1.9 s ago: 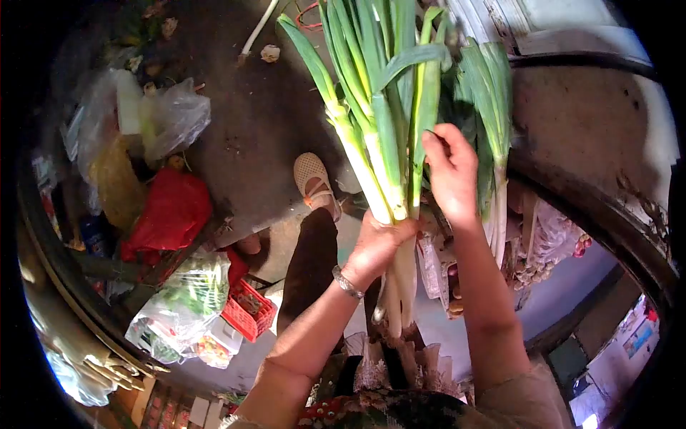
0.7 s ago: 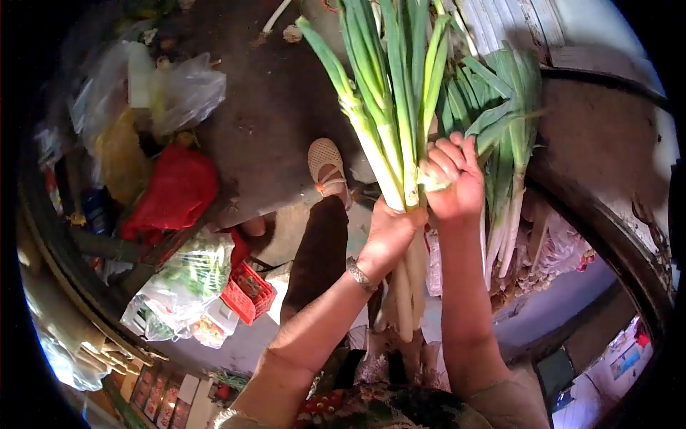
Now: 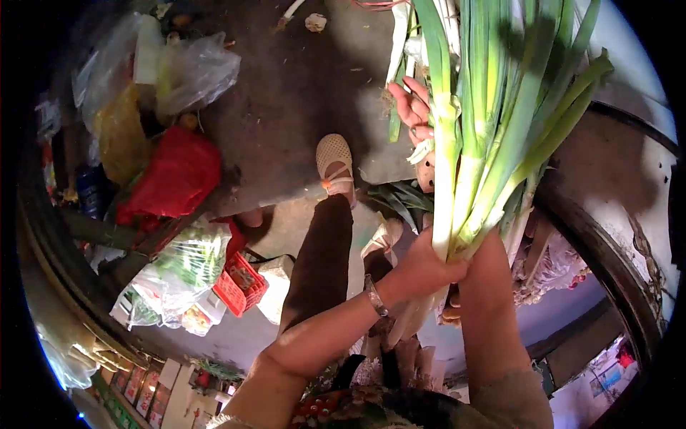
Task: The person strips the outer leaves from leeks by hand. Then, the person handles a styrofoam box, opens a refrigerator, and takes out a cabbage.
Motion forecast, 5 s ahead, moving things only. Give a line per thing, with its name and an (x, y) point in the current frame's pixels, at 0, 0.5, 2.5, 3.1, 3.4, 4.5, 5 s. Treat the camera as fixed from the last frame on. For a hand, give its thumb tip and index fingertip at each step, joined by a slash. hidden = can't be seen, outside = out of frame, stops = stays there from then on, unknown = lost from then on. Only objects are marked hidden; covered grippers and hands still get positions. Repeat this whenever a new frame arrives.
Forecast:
bunch of leeks: (469, 182) (453, 173) (383, 182) (396, 158) (505, 199) (463, 181) (463, 181)
left hand: (466, 263)/(462, 233) (460, 256)/(460, 234) (424, 235)/(424, 218) (450, 221)/(439, 197) (501, 291)/(499, 231) (466, 275)/(478, 265) (458, 268)/(462, 257)
right hand: (470, 112)/(460, 110) (449, 106)/(441, 103) outside (426, 208)/(465, 138) (502, 253)/(534, 203) (512, 198)/(518, 181) (432, 30)/(445, 29)

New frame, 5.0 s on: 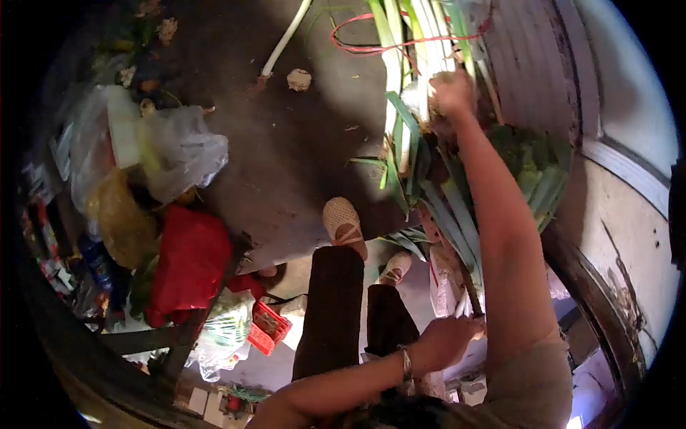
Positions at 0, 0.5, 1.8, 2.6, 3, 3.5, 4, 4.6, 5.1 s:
bunch of leeks: (431, 43) (429, 47) (474, 261) (449, 264) (446, 259) (444, 259) (437, 258) (446, 267) (435, 264)
handful of yellowish leek leaves: hidden hidden hidden hidden hidden (488, 241) (490, 267) (460, 216) (406, 233)
left hand: (463, 341)/(468, 330) (450, 332)/(461, 311) (463, 318)/(475, 294) (476, 332)/(471, 304) (476, 328)/(462, 291) (467, 319)/(456, 290) (464, 316)/(452, 282) (464, 328)/(463, 309) (461, 309)/(444, 281)
right hand: (430, 81)/(443, 74) (411, 75)/(450, 55) (479, 374)/(468, 344) (488, 335)/(484, 320) (460, 273)/(470, 259) (454, 270)/(464, 238) (480, 277)/(473, 258) (477, 225)/(470, 222) (420, 272)/(440, 254)

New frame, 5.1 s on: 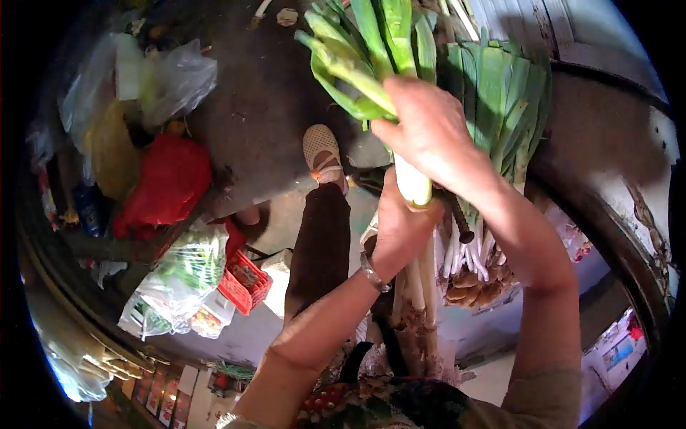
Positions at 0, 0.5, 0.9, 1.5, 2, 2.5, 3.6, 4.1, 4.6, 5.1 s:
bunch of leeks: (412, 172) (409, 169) (415, 165) (402, 173) (357, 166) (377, 163) (437, 167) (453, 153) (428, 148) (408, 148)
handful of yellowish leek leaves: (354, 75) (389, 64) (451, 37) (451, 63) (494, 192) (498, 277) hidden hidden hidden hidden
broad green leek leaf: hidden hidden hidden hidden hidden hidden hidden (540, 62) (524, 71) (505, 94)
left hand: (438, 201)/(415, 165) (441, 203)/(432, 180) (440, 210)/(432, 182) (432, 206)/(428, 182) (390, 186)/(386, 175) (404, 195)/(395, 175) (451, 237)/(450, 214) (449, 243)/(449, 212) (443, 238)/(445, 209) (434, 227)/(434, 193)
right hand: (376, 128)/(396, 104) (402, 85)/(401, 89) (434, 57)/(435, 58) (451, 85)/(445, 88) (494, 240)/(491, 222) (508, 309)/(503, 299) (522, 210)/(526, 199) (522, 65)/(495, 55) (506, 63)/(497, 61) (483, 101)/(462, 105)

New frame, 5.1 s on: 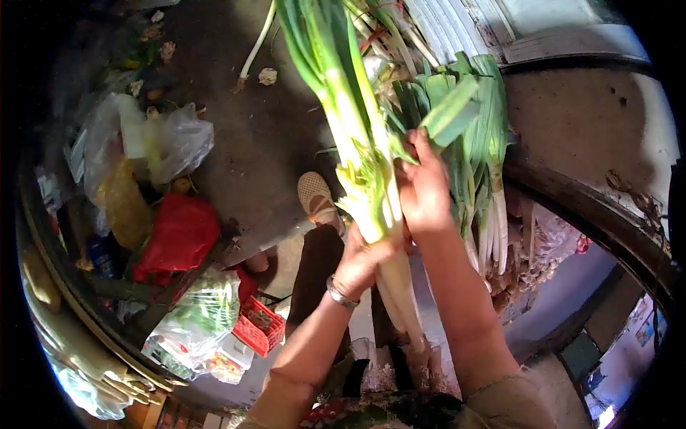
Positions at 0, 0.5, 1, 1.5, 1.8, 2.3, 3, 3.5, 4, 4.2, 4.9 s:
bunch of leeks: (367, 182) (374, 166) (420, 171) (418, 171) (402, 184) (401, 199) (495, 175) stops
broad green leek leaf: (445, 116) (521, 213) hidden hidden hidden hidden hidden hidden hidden hidden hidden
thin wilted leek leaf: hidden hidden (446, 31) (497, 68) (436, 103) hidden hidden hidden hidden hidden hidden
left hand: (399, 243)/(398, 216) (414, 237)/(401, 212) (432, 249)/(416, 222) (430, 250)/(410, 222) (427, 245)/(412, 215) (427, 248)/(406, 215) (468, 300)/(483, 268) (467, 294)/(479, 267) (467, 291)/(477, 261) (467, 287)/(476, 254) (448, 283)/(463, 260)
right hand: (427, 128)/(409, 136) (523, 229)/(533, 216) (455, 68)/(450, 66) (489, 65)/(476, 57) (454, 126)/(443, 139) (399, 241)/(415, 180) (482, 212)/(511, 192) (513, 223)/(523, 213) (514, 204)/(516, 199) (514, 209)/(517, 203) (362, 82)/(359, 75)

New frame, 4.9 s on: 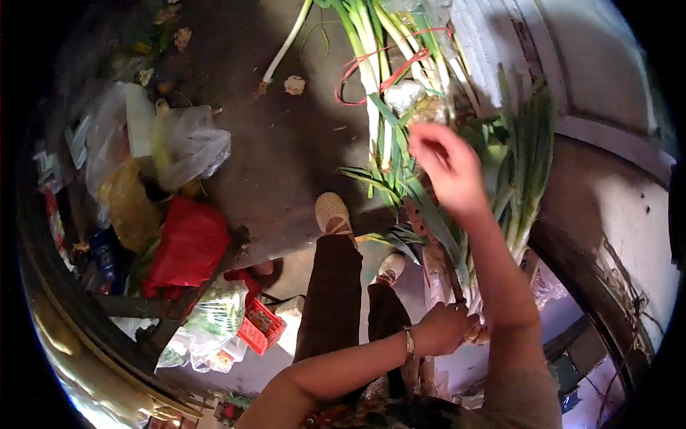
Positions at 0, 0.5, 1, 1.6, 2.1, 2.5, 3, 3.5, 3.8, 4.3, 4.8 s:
bunch of leeks: (371, 75) (374, 76) (383, 85) (415, 263) (399, 270) (422, 283) (406, 299) (416, 310) (421, 315) (400, 306) (425, 297)
long leek leaf with pale sheath: hidden hidden hidden hidden (503, 261) (471, 267) (444, 295) (457, 318) (466, 317) (467, 325) (447, 305)
red plastic string: (381, 73) (381, 73) (349, 21) (381, 114) stops
left hand: (457, 335)/(472, 315) (417, 328)/(434, 313) (424, 285)/(437, 273) (430, 269)/(431, 257) (404, 256)/(409, 255) (426, 276)/(430, 268) (404, 271)/(410, 272) (416, 272)/(420, 275) (419, 275)/(422, 279) (399, 262)/(400, 270) (426, 293)/(430, 285)
right hand: (420, 147)/(416, 136) (364, 120)/(393, 100) (369, 89)/(369, 90) (439, 306)/(431, 301) (545, 321)/(538, 329) (451, 305)/(448, 299) (432, 317)/(428, 318) (445, 337)/(435, 346) (468, 337)/(455, 348) (461, 351)/(450, 358) (442, 349)/(436, 345)

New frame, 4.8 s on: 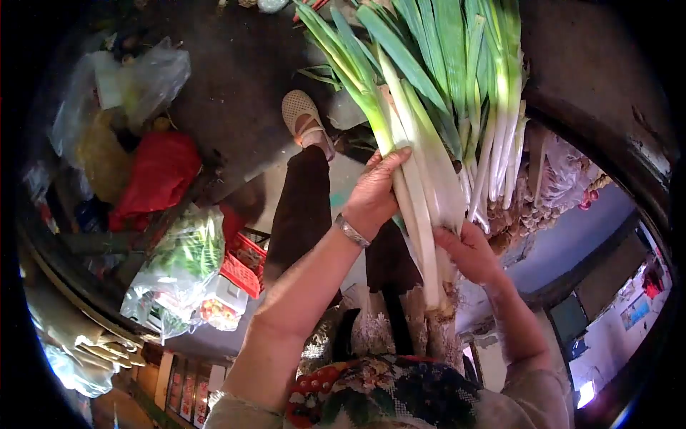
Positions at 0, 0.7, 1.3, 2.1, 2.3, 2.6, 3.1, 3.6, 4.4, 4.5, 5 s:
bunch of leeks: (402, 150) (371, 130) (461, 141) (438, 99) stops
long leek leaf with pale sheath: (434, 161) (473, 136) (516, 155) (498, 131) (516, 139) (594, 185) hidden hidden hidden hidden hidden
left hand: (403, 146)/(408, 141) (397, 178)/(408, 162) (480, 257)/(482, 228) (463, 246)/(475, 213) (464, 243)/(475, 207) (466, 238)/(475, 204) (461, 236)/(471, 203) (467, 213)/(477, 179) (440, 193)/(455, 147) (414, 176)/(432, 119) (382, 143)/(399, 83)
right hand: (438, 228)/(431, 228) (569, 205)/(573, 198) (470, 190)/(464, 147) (500, 164)/(515, 151) (515, 171)/(524, 162) (570, 159)/(573, 150) (525, 139)/(525, 131) (527, 110)/(525, 99) outside outside outside

